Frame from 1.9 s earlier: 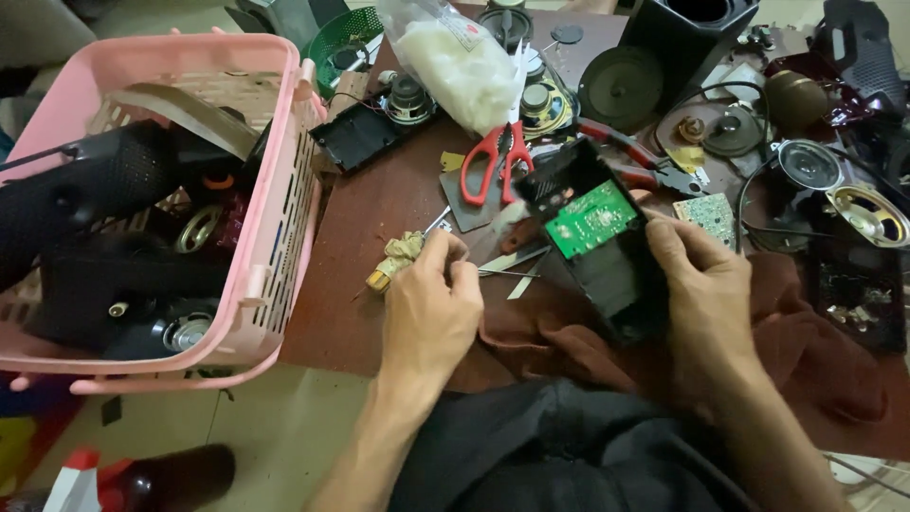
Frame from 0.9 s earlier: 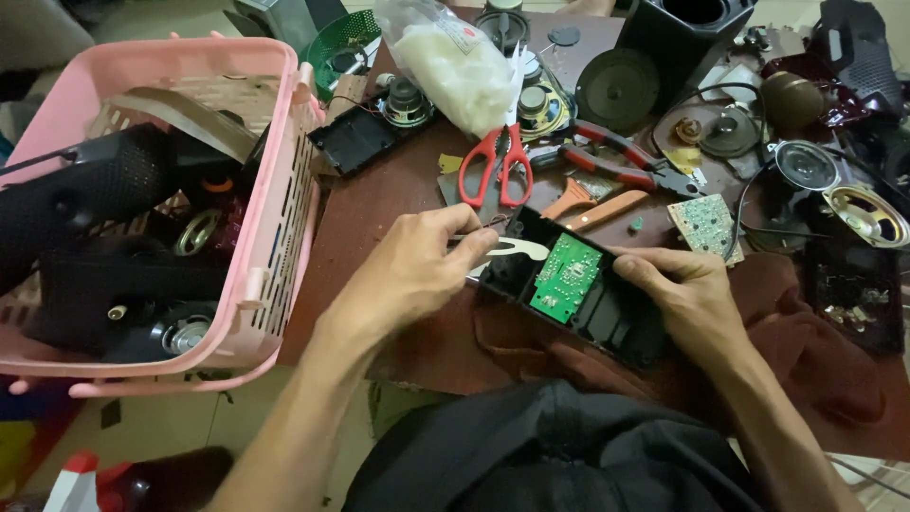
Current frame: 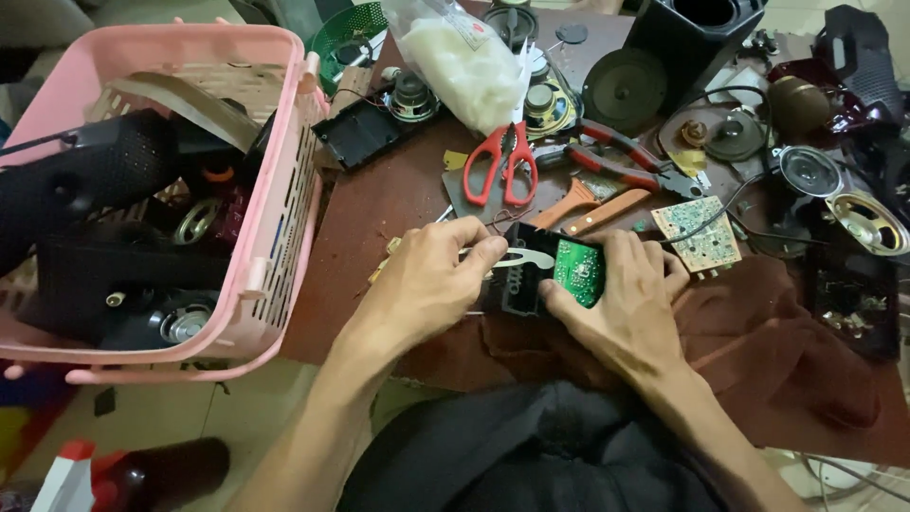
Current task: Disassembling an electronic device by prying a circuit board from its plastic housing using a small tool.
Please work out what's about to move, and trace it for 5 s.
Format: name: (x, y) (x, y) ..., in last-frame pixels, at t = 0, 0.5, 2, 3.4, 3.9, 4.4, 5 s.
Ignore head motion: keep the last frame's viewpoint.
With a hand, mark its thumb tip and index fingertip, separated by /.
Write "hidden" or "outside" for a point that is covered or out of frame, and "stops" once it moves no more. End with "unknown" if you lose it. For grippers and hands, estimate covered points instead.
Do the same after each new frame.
black plastic housing with green circuit board: (562, 276) (578, 266) (562, 280) (633, 203) (604, 216) (590, 206) (592, 217)
flat metal pry tool: (513, 257) (542, 246) (512, 265) (516, 230) (548, 241) stops
left hand: (493, 247)/(484, 264) (524, 242)/(508, 253) (511, 233)/(492, 267) (512, 243)/(510, 250) (537, 256)/(528, 252) (541, 243)/(516, 257) (545, 243)/(545, 264)
right hand: (547, 290)/(587, 241) (574, 279)/(601, 240) (539, 289)/(579, 247) (650, 210)/(689, 178) (626, 227)/(662, 175) (619, 209)/(629, 156) (629, 218)/(614, 196)

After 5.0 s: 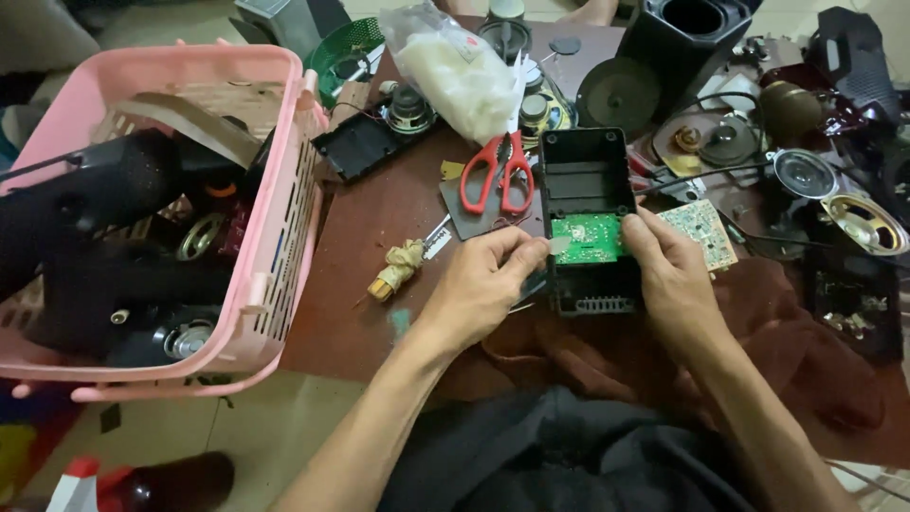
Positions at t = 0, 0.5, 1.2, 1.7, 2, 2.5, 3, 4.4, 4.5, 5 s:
black plastic housing with green circuit board: (589, 222) (602, 210) (591, 207) (604, 210) (599, 217) (582, 225) (588, 199) (601, 245) (600, 241) (585, 245)
flat metal pry tool: (550, 247) (545, 237) (535, 243) (546, 242) (554, 243) (534, 239) (504, 192) (523, 207) (528, 219) hidden
left hand: (541, 248)/(543, 268) (531, 253)/(517, 250) (527, 247)/(522, 264) (536, 242)/(529, 263) (542, 245)/(540, 264) (525, 244)/(528, 261) (505, 217)/(496, 227) (505, 214)/(514, 233) (516, 225)/(517, 243) (533, 249)/(516, 260)
right hand: (624, 222)/(609, 201) (634, 217)/(657, 175) (621, 214)/(631, 163) (634, 213)/(632, 183) (634, 217)/(623, 197) (602, 209)/(595, 208) (623, 222)/(619, 169) (608, 219)/(630, 178) (611, 216)/(649, 167) (611, 219)/(645, 181)

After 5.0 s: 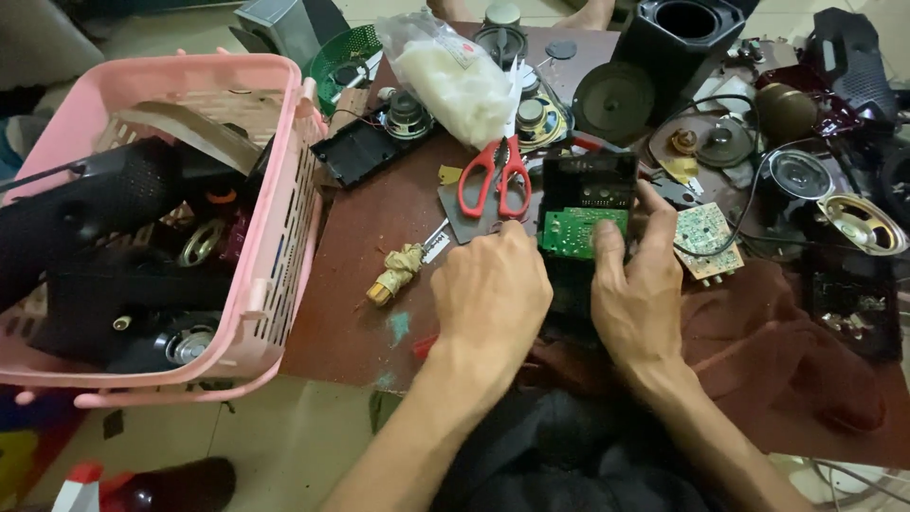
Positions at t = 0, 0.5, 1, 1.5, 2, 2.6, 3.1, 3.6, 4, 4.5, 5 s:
black plastic housing with green circuit board: (583, 245) (580, 250) (577, 249) (576, 253) (611, 234) (613, 234) (615, 236) (603, 244) (590, 247) (568, 245) (568, 249)
left hand: (531, 248)/(514, 260) (527, 243)/(517, 263) (531, 237)/(510, 245) (524, 239)/(523, 256) (548, 239)/(535, 244) (547, 238)/(533, 255) (553, 235)/(524, 253) (547, 235)/(524, 248) (543, 243)/(522, 254) (519, 269)/(515, 272) (531, 268)/(522, 273)
right hand: (608, 219)/(642, 181) (613, 210)/(638, 179) (610, 218)/(631, 187) (606, 217)/(624, 188) (631, 231)/(680, 182) (637, 249)/(690, 199) (641, 238)/(686, 188) (635, 231)/(669, 185) (618, 223)/(647, 183) (569, 236)/(578, 201) (535, 260)/(562, 218)

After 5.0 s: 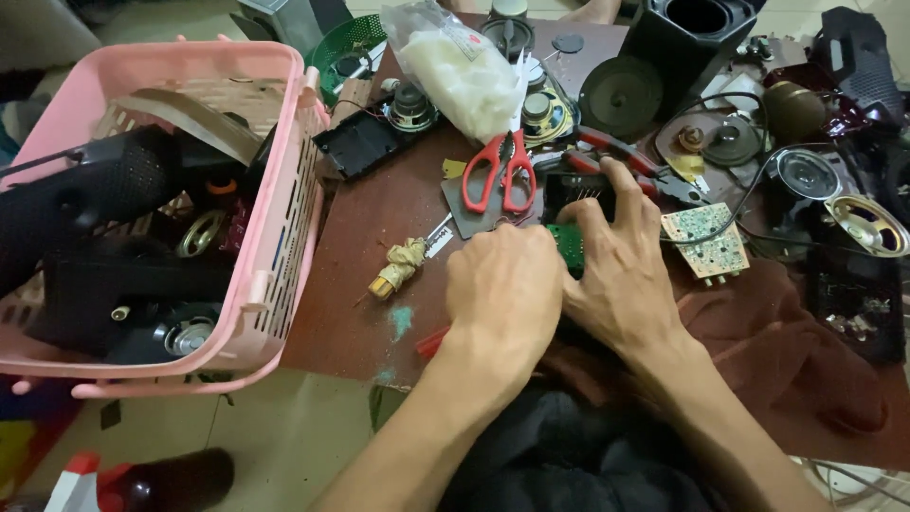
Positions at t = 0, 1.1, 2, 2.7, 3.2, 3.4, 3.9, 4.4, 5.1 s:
black plastic housing with green circuit board: (572, 249) (578, 250) (580, 255) (577, 248) (575, 245) (575, 243) (575, 240) (591, 233) (585, 232)
flat metal pry tool: hidden hidden hidden hidden (528, 252) (528, 250) (530, 244) (519, 226) (531, 237)
left hand: (534, 267)/(526, 273) (533, 264)/(526, 266) (531, 268)/(525, 273) (529, 271)/(516, 281) (513, 272)/(513, 289) (520, 273)/(511, 283) (524, 258)/(515, 275) (506, 227)/(512, 218) (526, 230)/(511, 230)
right hand: (539, 259)/(566, 218) (547, 251)/(573, 220) (556, 263)/(572, 227) (555, 257)/(595, 155) (547, 319)/(628, 224) (555, 313)/(626, 222) (533, 307)/(625, 218) (605, 316)/(636, 194) (594, 297)/(622, 191)

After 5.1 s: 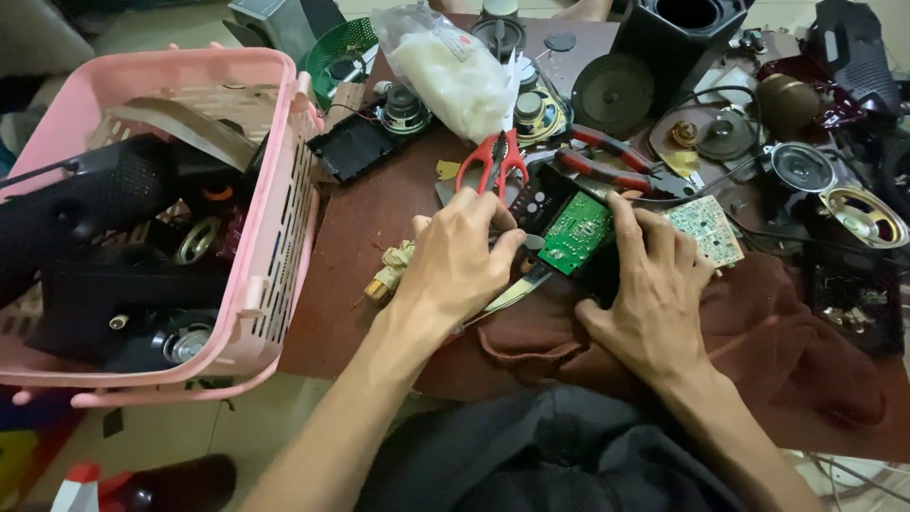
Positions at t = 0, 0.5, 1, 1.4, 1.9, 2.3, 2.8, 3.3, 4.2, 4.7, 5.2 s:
black plastic housing with green circuit board: (577, 235) (572, 238) (577, 236) (576, 231) (580, 234) (572, 247) (570, 243) (579, 244) (557, 236) (557, 228) (562, 228)
flat metal pry tool: (523, 240) (520, 245) (529, 242) (529, 238) (538, 245) (528, 263) (536, 279) (534, 276) (531, 272) (546, 285) (545, 273)
left hand: (518, 234)/(504, 234) (507, 235)/(490, 211) (532, 198)/(500, 204) (539, 194)/(506, 204) (533, 232)/(508, 205) (516, 257)/(493, 249) (527, 292)/(510, 311) (544, 279)/(535, 294) (525, 274)/(531, 302) (537, 295)/(539, 313) (541, 281)/(536, 294)
right hand: (588, 299)/(613, 193) (596, 305)/(599, 194) (561, 289)/(609, 187) (563, 281)/(601, 186) (562, 286)/(614, 192) (547, 281)/(622, 211) (544, 277)/(622, 205) (612, 242)/(621, 188) (551, 275)/(596, 192) (561, 256)/(604, 182) (577, 248)/(609, 188)

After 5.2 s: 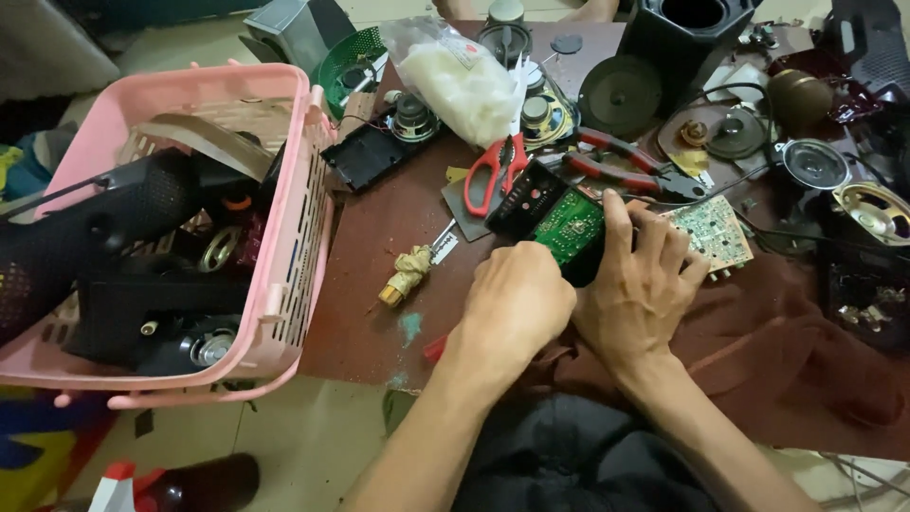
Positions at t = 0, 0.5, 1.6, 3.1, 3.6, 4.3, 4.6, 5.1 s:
black plastic housing with green circuit board: (564, 225) (570, 219) (570, 214) (547, 224) (552, 215) (562, 213) (553, 214) (544, 228)
flat metal pry tool: (548, 269) (547, 259) (553, 257) hidden (521, 247) (531, 241) (524, 248) (517, 266)
left hand: (543, 278)/(540, 291) (539, 262)/(551, 286) (547, 262)/(552, 291) (506, 262)/(504, 279) (513, 247)/(520, 271) (526, 249)/(535, 271) (518, 251)/(526, 269) (517, 279)/(513, 293)
right hand: (580, 244)/(609, 184) (556, 269)/(615, 180) (558, 271)/(604, 183) (531, 267)/(595, 185) (536, 264)/(599, 181) (548, 265)/(598, 187) (548, 268)/(597, 181) (537, 277)/(575, 179)

